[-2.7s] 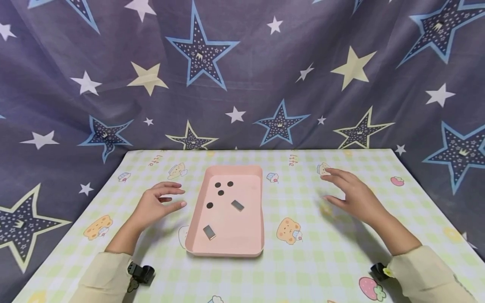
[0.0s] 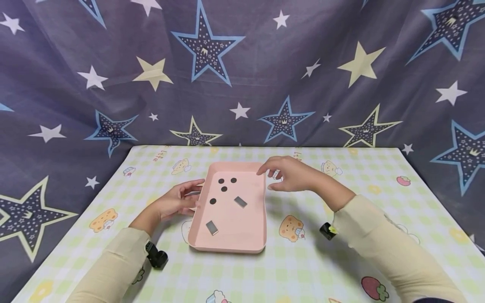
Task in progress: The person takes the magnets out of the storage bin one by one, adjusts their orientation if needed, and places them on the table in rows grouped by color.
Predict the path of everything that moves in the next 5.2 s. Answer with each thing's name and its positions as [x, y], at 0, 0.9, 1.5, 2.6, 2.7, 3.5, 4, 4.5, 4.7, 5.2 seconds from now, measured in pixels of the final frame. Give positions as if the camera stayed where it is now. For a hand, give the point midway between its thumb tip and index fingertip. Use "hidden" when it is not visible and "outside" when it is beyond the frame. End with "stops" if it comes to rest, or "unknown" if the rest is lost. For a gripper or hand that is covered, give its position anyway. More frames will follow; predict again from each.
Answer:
rectangular silver magnet: [240, 201] [240, 201] [240, 201] [239, 201] [239, 201] [239, 200] [238, 197] [237, 186] [237, 184] [243, 182]
right hand: [257, 180] [239, 180] [230, 183] [234, 201] [235, 201] [234, 200] [232, 192] [231, 181] [232, 179] [237, 178]

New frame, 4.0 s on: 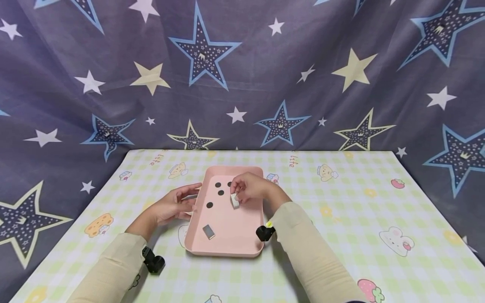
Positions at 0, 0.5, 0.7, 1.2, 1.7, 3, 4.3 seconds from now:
rectangular silver magnet: [235, 200] [234, 189] [234, 187] [239, 185] [247, 183] [280, 188] [284, 195]
right hand: [229, 196] [228, 185] [229, 183] [234, 181] [241, 179] [273, 183] [279, 195]

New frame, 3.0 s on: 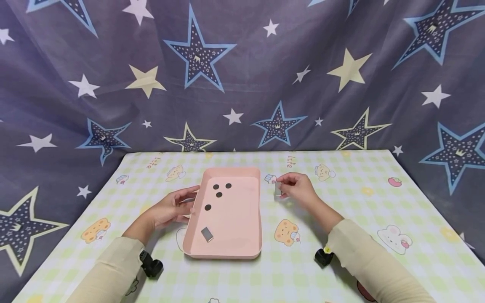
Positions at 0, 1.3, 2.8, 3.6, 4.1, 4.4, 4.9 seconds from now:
right hand: [271, 184] [277, 195] [260, 186] [241, 185] [230, 184] [226, 183] [217, 188]

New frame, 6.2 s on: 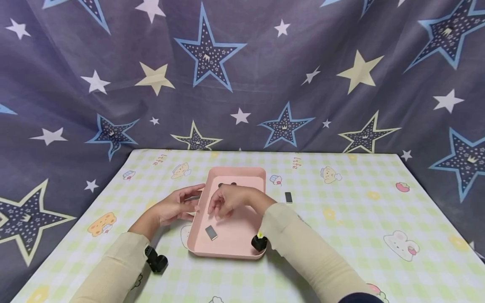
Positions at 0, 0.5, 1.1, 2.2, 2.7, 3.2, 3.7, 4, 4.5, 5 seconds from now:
rectangular silver magnet: [211, 233] [211, 233] [213, 230] [217, 219] [218, 206] [229, 202] [238, 196] [243, 195] [253, 192] [266, 194]
right hand: [210, 215] [206, 226] [207, 227] [211, 217] [211, 204] [221, 199] [231, 193] [236, 190] [246, 187] [259, 189]

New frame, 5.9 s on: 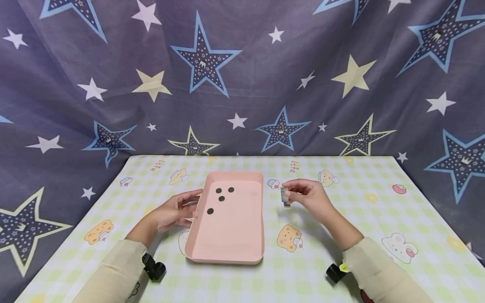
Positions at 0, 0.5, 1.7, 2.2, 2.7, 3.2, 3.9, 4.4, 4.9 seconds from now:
rectangular silver magnet: [285, 194] [297, 195] [314, 200] stops
right hand: [278, 189] [291, 189] [307, 194] [307, 198] [307, 199] [307, 197] [300, 188] [290, 185] [279, 183]

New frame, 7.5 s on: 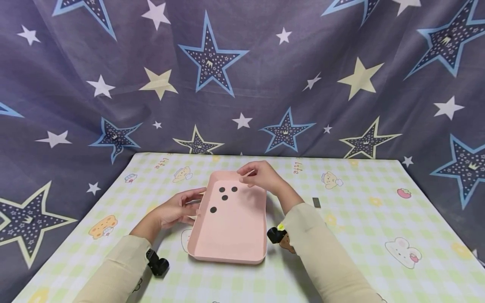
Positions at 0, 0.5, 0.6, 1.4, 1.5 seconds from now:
right hand: [233, 176] [229, 179] [229, 180] [229, 188] [230, 188]

